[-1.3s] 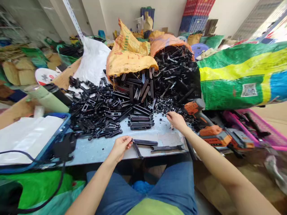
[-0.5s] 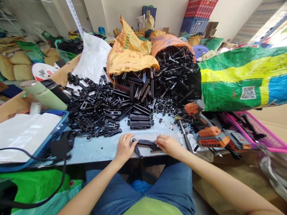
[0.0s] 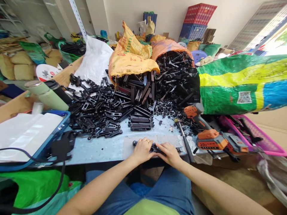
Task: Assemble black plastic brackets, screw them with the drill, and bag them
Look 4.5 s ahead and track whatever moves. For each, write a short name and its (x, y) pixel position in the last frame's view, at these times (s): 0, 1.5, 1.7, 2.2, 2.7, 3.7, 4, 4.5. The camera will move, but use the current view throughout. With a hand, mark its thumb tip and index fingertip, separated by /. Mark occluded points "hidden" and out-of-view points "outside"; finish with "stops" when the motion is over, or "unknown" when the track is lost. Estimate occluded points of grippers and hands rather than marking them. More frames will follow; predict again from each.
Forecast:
black plastic channel with hinged link: (146, 145) (144, 134) (141, 133) stops
black plastic bracket channel: hidden (139, 105) (146, 124) (149, 145) (154, 144) (156, 147) (153, 143) (147, 138)
short black slotted link: hidden hidden (110, 128) (134, 140) (140, 147) (144, 147) (144, 142) (143, 138)
left hand: (157, 153)/(154, 141) (139, 131)/(137, 124) (118, 134)/(117, 133) (134, 142)/(134, 142) (141, 146)/(141, 151) (147, 150)/(149, 144) (145, 145)/(147, 136) (143, 141)/(144, 133)
right hand: (158, 152)/(156, 142) (141, 109)/(143, 103) (144, 127)/(144, 117) (152, 150)/(149, 141) (147, 148)/(148, 138) (155, 136)/(147, 137) (152, 140)/(147, 131) (146, 143)/(145, 130)

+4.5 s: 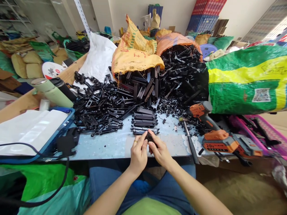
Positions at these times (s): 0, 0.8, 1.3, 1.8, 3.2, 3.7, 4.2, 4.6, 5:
black plastic bracket channel: (150, 139) (148, 146) (144, 148) (142, 149) (147, 145) (148, 145) (147, 145) (148, 147) (147, 148)
short black slotted link: (146, 139) hidden hidden hidden (143, 154) (143, 154) hidden hidden hidden
black forked plastic arm: hidden hidden (161, 151) (163, 150) (165, 150) (165, 150) (167, 148) (168, 148) (164, 147)
left hand: (145, 142)/(147, 133) (147, 148)/(152, 145) (157, 159)/(153, 143) (157, 156)/(151, 147) (135, 143)/(137, 142) (141, 148)/(143, 141) (158, 152)/(155, 143) stops
right hand: (149, 144)/(147, 131) (159, 112)/(156, 111) (161, 153)/(164, 150) (162, 153)/(163, 150) (165, 136)/(164, 134) (160, 143)/(159, 146) (162, 152)/(158, 142) stops

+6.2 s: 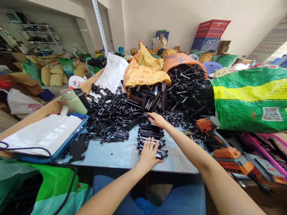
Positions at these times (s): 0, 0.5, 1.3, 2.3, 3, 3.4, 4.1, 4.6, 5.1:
black plastic bracket channel: (155, 153) (150, 144) stops
black plastic bracket channel: (146, 115) (160, 128) (165, 167) (161, 160) (163, 158) (166, 156) (163, 145) (160, 151) (155, 157)
short black slotted link: hidden hidden (119, 142) (149, 151) (152, 150) (153, 147) (151, 146) (155, 145) hidden
left hand: (163, 162)/(159, 142) (144, 136)/(144, 130) (119, 144)/(116, 143) (147, 155)/(149, 152) (155, 150)/(157, 143) (154, 150)/(157, 141) (153, 148)/(155, 140) (155, 148)/(158, 138) (147, 160)/(147, 147)
right hand: (150, 118)/(148, 113) (160, 132)/(158, 126) (170, 165)/(161, 164) (160, 150)/(156, 142) (163, 146)/(159, 138) (162, 146)/(158, 137) (160, 149)/(158, 137) (158, 152)/(158, 138) (179, 113)/(180, 109)

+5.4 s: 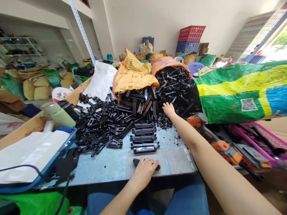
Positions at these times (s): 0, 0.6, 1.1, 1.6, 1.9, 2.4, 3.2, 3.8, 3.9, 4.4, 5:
black plastic bracket channel: (147, 164) (145, 161) (140, 163) (139, 167) (140, 167) (148, 163) (148, 163) (144, 163) (144, 163) (161, 189) (147, 157)
black forked plastic arm: hidden (161, 147) (160, 172) (161, 169) (160, 167) (166, 167) (166, 167) (166, 167) (166, 167) (172, 189) hidden
long black plastic channel: hidden hidden (169, 145) (169, 145) (169, 145) (181, 134) (176, 138) stops
left hand: (149, 167)/(159, 161) (142, 143)/(146, 142) (151, 161)/(152, 157) (155, 174)/(152, 163) (158, 176)/(153, 166) (165, 131)/(168, 132) (129, 161)/(129, 156) (131, 166)/(135, 159) (131, 167)/(134, 160) (155, 178)/(152, 180) (158, 166)/(153, 151)
right hand: (165, 109)/(164, 110) (170, 149)/(177, 137) (163, 176)/(165, 172) (159, 173)/(162, 169) (160, 166)/(164, 162) (182, 139)/(184, 135) (162, 141)/(160, 139) (157, 164)/(153, 164) (157, 165)/(153, 165) (173, 180)/(179, 178) (193, 134)/(202, 126)

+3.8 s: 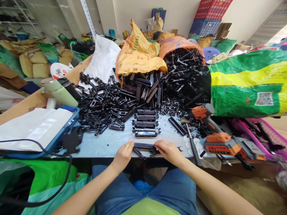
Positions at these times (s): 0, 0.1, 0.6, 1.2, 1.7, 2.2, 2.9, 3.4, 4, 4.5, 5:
orange and grey cordless drill: (212, 125) (212, 125) (212, 125) (212, 125) (212, 129) (170, 104) (158, 105) (154, 112) (151, 123) (147, 132) hidden
black plastic bracket channel: (144, 146) (144, 145) (159, 168) (148, 140) (148, 143) hidden hidden hidden hidden hidden hidden
black forked plastic arm: (164, 150) (164, 150) (170, 169) hidden hidden hidden hidden hidden hidden hidden hidden
left hand: (132, 147)/(136, 141) (132, 148)/(136, 142) (156, 159)/(152, 160) (158, 149)/(154, 136) (160, 123)/(152, 114) (164, 124)/(154, 114) (164, 125)/(155, 115) (163, 137)/(152, 124) (162, 141)/(153, 129) (161, 141)/(155, 130) (158, 154)/(150, 129)
right hand: (157, 147)/(154, 147) (157, 148)/(153, 148) (174, 162)/(177, 161) (197, 123)/(208, 116) (195, 121)/(200, 123) (162, 109)/(158, 107) (151, 110)/(151, 110) (148, 120)/(150, 119) (146, 133)/(147, 130) (141, 143)/(142, 138) unknown

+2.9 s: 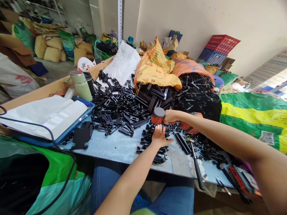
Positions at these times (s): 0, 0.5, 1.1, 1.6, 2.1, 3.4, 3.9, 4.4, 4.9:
orange and grey cordless drill: (174, 119) (171, 127) (168, 139) (164, 149) hidden (193, 135) (194, 143) (198, 154) (207, 170)
left hand: (173, 139)/(164, 127) (173, 151)/(162, 136) (172, 156)/(163, 141) (172, 156)/(164, 142) (165, 167)/(160, 141) stops
right hand: (166, 123)/(165, 123) (163, 132)/(163, 131) (161, 145)/(160, 141) (157, 154)/(157, 149) unknown

